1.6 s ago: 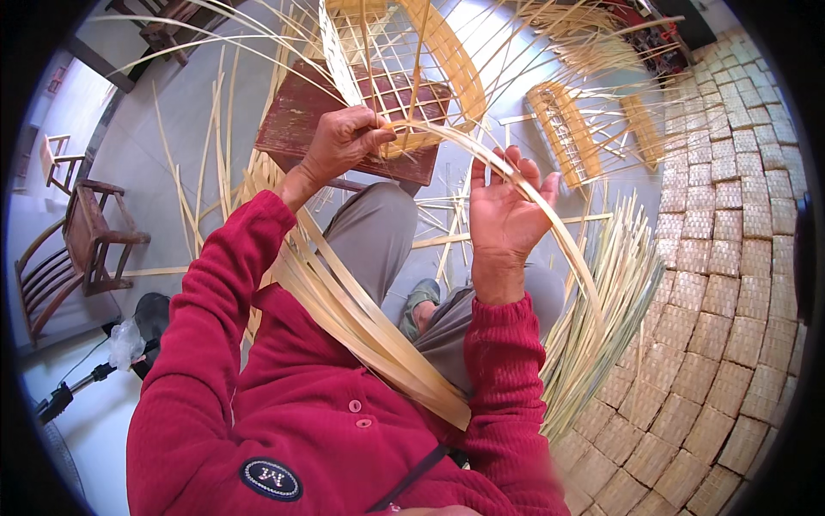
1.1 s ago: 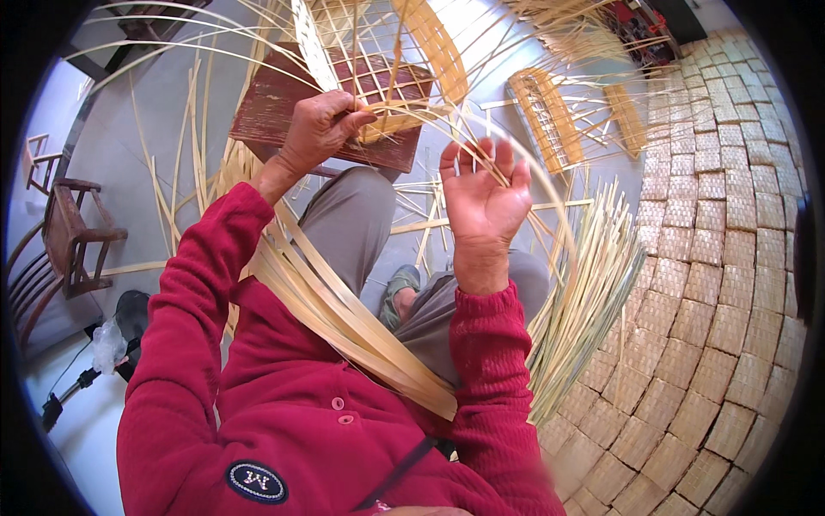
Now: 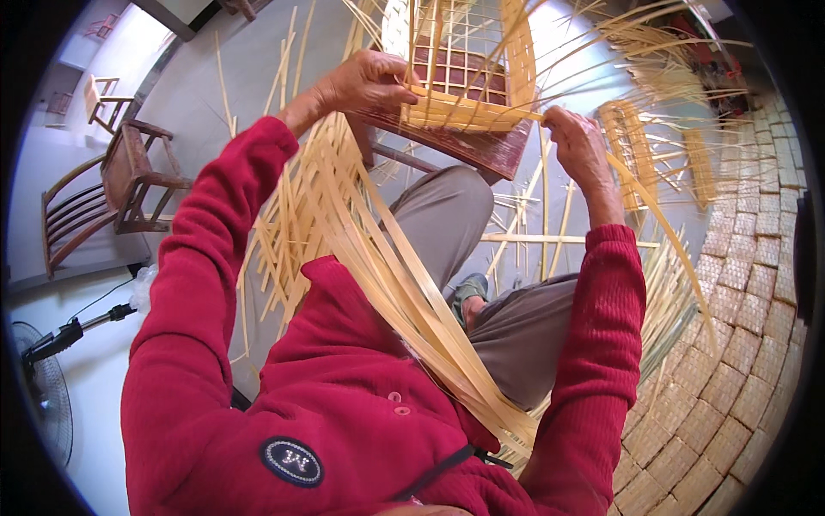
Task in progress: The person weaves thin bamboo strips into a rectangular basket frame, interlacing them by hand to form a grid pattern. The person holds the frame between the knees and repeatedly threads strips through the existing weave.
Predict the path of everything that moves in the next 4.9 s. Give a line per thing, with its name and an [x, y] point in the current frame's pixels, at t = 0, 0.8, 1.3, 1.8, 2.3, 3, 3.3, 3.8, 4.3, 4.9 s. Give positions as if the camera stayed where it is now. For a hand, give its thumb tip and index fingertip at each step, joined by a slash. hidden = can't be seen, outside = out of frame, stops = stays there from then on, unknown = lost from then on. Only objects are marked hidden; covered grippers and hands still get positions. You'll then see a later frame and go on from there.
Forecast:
rectangular woven bamboo basket frame: [459, 58] [485, 71] [488, 69] [489, 71] [484, 68] [475, 76] [472, 79] [474, 89] [477, 92] [508, 60]
long thin bamboo weaving strip: [606, 157] [512, 136] [513, 136] [516, 137] [516, 139] [591, 174] [588, 182] [575, 149] [574, 139] [567, 131]
left hand: [411, 99]/[415, 87] [407, 54]/[415, 45] [425, 90]/[421, 80] [429, 89]/[420, 84] [432, 171]/[434, 165] [485, 131]/[487, 119] [484, 132]/[481, 130] [467, 148]/[471, 142] [458, 132]/[461, 122] [458, 129]/[449, 125]
right hand: [555, 127]/[545, 121] [527, 151]/[513, 143] [526, 147]/[513, 137] [528, 149]/[514, 139] [527, 149]/[516, 140] [514, 139]/[509, 134] [504, 138]/[515, 144] [479, 140]/[501, 145] [478, 128]/[503, 134] [542, 131]/[538, 119]

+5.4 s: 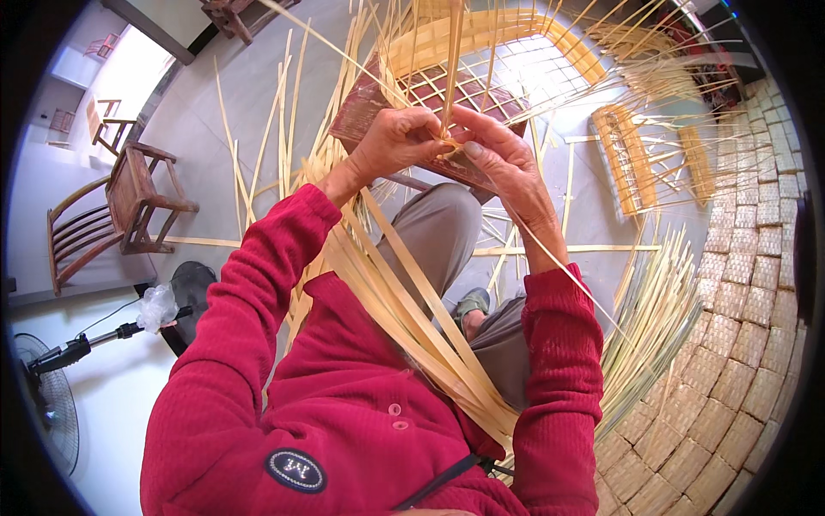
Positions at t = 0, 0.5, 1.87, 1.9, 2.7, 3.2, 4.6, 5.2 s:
rectangular woven bamboo basket frame: [480, 67] [486, 70] [507, 86] [507, 86] [484, 84] [480, 81] [491, 77] [492, 76]
long thin bamboo weaving strip: [528, 232] [533, 275] [541, 126] [540, 129] [528, 120] [520, 123] [571, 194] [602, 234]
left hand: [447, 147]/[442, 140] [449, 145]/[444, 136] [423, 118]/[424, 112] [424, 118]/[425, 112] [427, 131]/[431, 114] [408, 121]/[417, 100] [465, 130]/[469, 121] [466, 116]/[467, 110]
right hand: [465, 139]/[454, 117] [502, 129]/[502, 122] [532, 127]/[515, 129] [534, 129]/[518, 132] [548, 123]/[549, 127] [530, 123]/[529, 123] [492, 138]/[499, 129] [486, 119]/[484, 114]

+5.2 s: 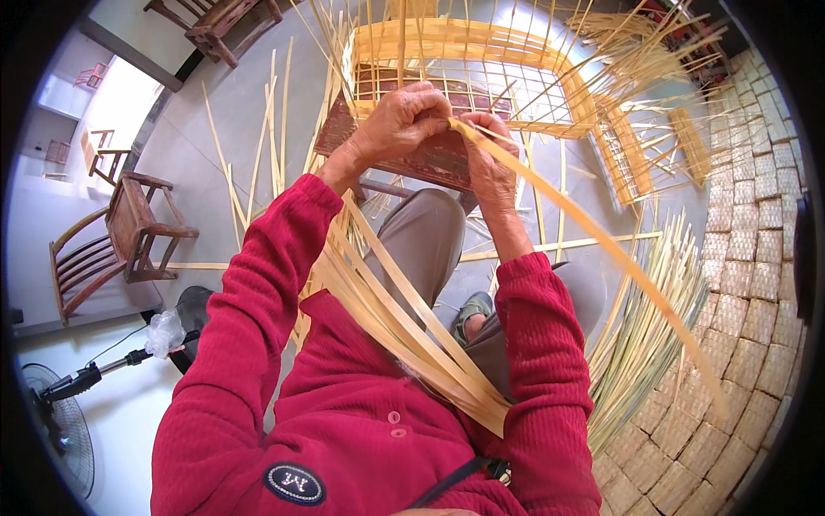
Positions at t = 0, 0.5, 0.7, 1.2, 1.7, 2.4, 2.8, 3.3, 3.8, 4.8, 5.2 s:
rectangular woven bamboo basket frame: [467, 80] [478, 80] [452, 99] [399, 116] [398, 100] [408, 99] [418, 94] [423, 85] [416, 81] stops
long thin bamboo weaving strip: [593, 230] [424, 153] [554, 193] [536, 206] [550, 246] [505, 228] [542, 183] [584, 222] [536, 250] [586, 205] [559, 142]
left hand: [445, 124]/[445, 117] [441, 125]/[446, 113] [404, 134]/[411, 120] [417, 167]/[424, 155] [428, 147]/[424, 139] [434, 136]/[432, 132] [423, 158]/[433, 142] [482, 148]/[479, 141] [482, 141]/[476, 133] [485, 119]/[480, 116] [467, 121]/[470, 118]
right hand: [466, 125]/[464, 119] [457, 127]/[457, 125] [490, 144]/[478, 149] [484, 183]/[493, 168] [469, 144]/[460, 124] [449, 163]/[448, 154] [511, 187]/[515, 171] [549, 170]/[544, 161] [479, 156]/[490, 135] [580, 163]/[569, 155] [514, 164]/[567, 126]

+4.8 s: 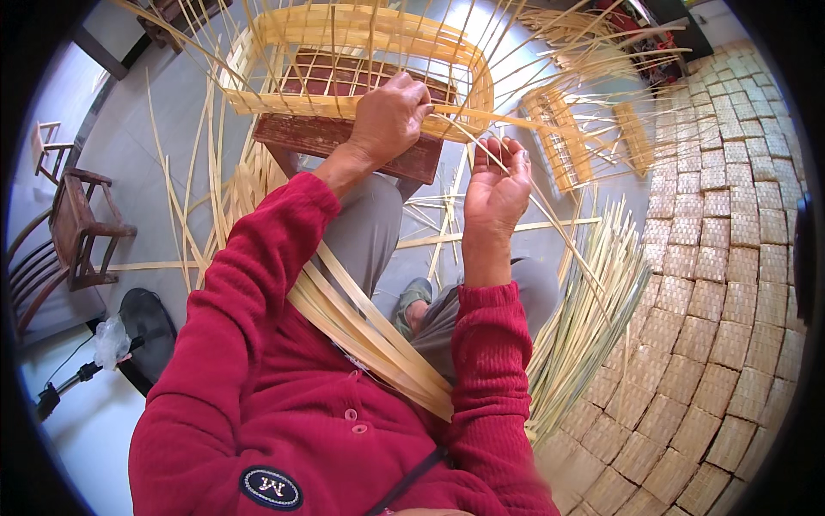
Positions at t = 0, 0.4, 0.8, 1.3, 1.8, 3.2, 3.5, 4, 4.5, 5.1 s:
rectangular woven bamboo basket frame: [358, 71] [356, 68] [369, 83] [383, 95] [388, 106] [379, 88] [369, 63] [360, 50] [361, 53] [369, 46]
long thin bamboo weaving strip: [528, 191] [503, 130] [511, 223] [510, 236] [509, 215] [472, 126] [447, 109] [448, 186] [436, 193] [469, 167]
left hand: [430, 106]/[424, 103] [411, 108]/[414, 105] [349, 108]/[345, 104] [350, 122]/[352, 104] [391, 146]/[397, 137] [363, 132]/[365, 120] [350, 124]/[349, 122] [360, 130]/[359, 127] [362, 132]/[361, 127] [363, 132]/[354, 134]
right hand: [524, 150]/[513, 143] [458, 150]/[514, 114] [435, 166]/[435, 159] [436, 162]/[430, 152] [418, 156]/[409, 147] [385, 121]/[398, 124] [411, 132]/[409, 128] [401, 111]/[389, 97] [430, 99]/[423, 99] [466, 73]/[463, 55]

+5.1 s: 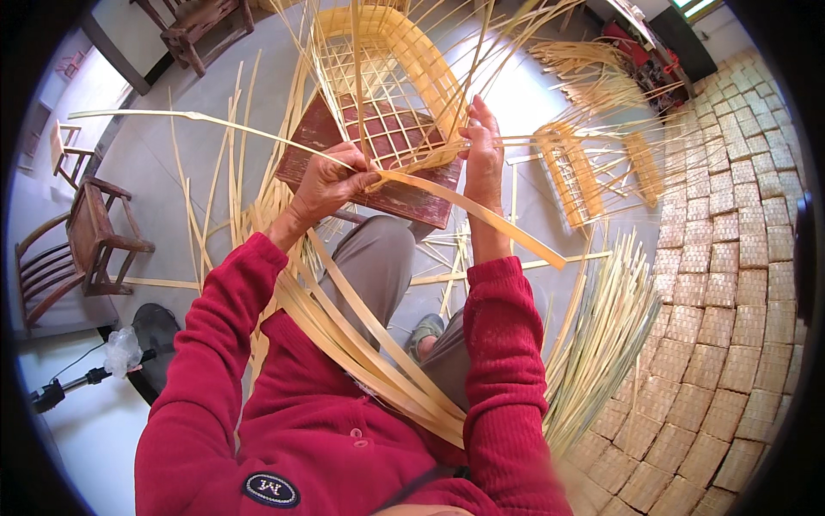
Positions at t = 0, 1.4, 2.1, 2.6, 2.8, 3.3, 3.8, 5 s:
rectangular woven bamboo basket frame: [387, 90] [383, 108] [374, 112] [373, 138] [374, 146] [369, 156] [374, 134] [402, 100]
long thin bamboo weaving strip: [480, 210] [428, 151] [399, 167] [396, 178] [384, 180] [374, 171] [375, 161] [386, 168]
left hand: [380, 174]/[372, 176] [321, 147]/[317, 140] [379, 173]/[390, 148] [376, 178]/[378, 170] [365, 181]/[374, 173] [363, 176]/[363, 150] [352, 173]/[356, 164] [355, 168]/[354, 162]
right hand: [478, 118]/[475, 99] [448, 158]/[451, 144] [408, 172]/[406, 171] [396, 176]/[417, 178] [389, 171]/[406, 167] [374, 160]/[392, 158] [382, 159]/[398, 157] [400, 167]/[404, 161]

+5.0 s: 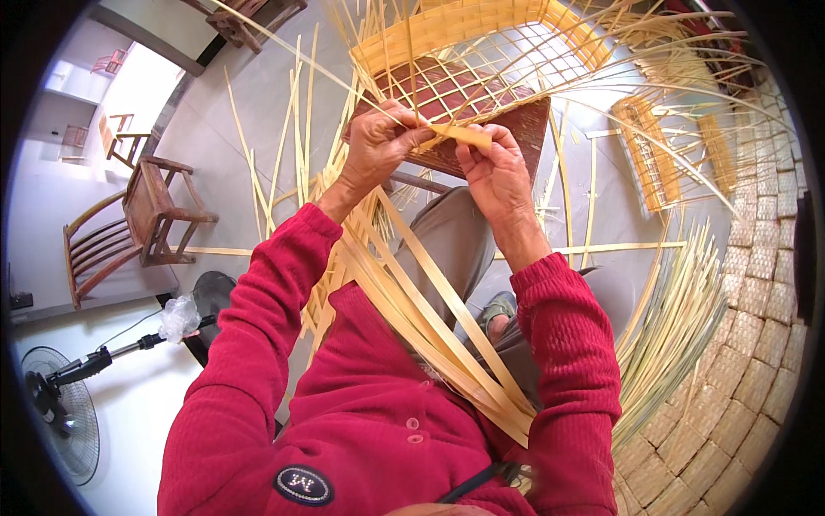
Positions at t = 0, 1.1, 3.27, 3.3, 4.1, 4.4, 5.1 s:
rectangular woven bamboo basket frame: [477, 62] [480, 60] [474, 83] [473, 81] [471, 97] [473, 94] [488, 91]
long thin bamboo weaving strip: [464, 134] [458, 117] [426, 120] [426, 121] [415, 117] [408, 115] [422, 112]
left hand: [429, 134]/[428, 128] [430, 120]/[426, 115] [390, 117]/[393, 120] [389, 117]/[392, 120] [396, 94]/[347, 71] [383, 96]/[345, 75] [397, 109]/[405, 91]
right hand: [479, 133]/[483, 127] [484, 119]/[479, 116] [461, 114]/[473, 116] [462, 112]/[475, 116] [424, 110]/[445, 122] [426, 123]/[440, 123] [449, 131]/[458, 122]

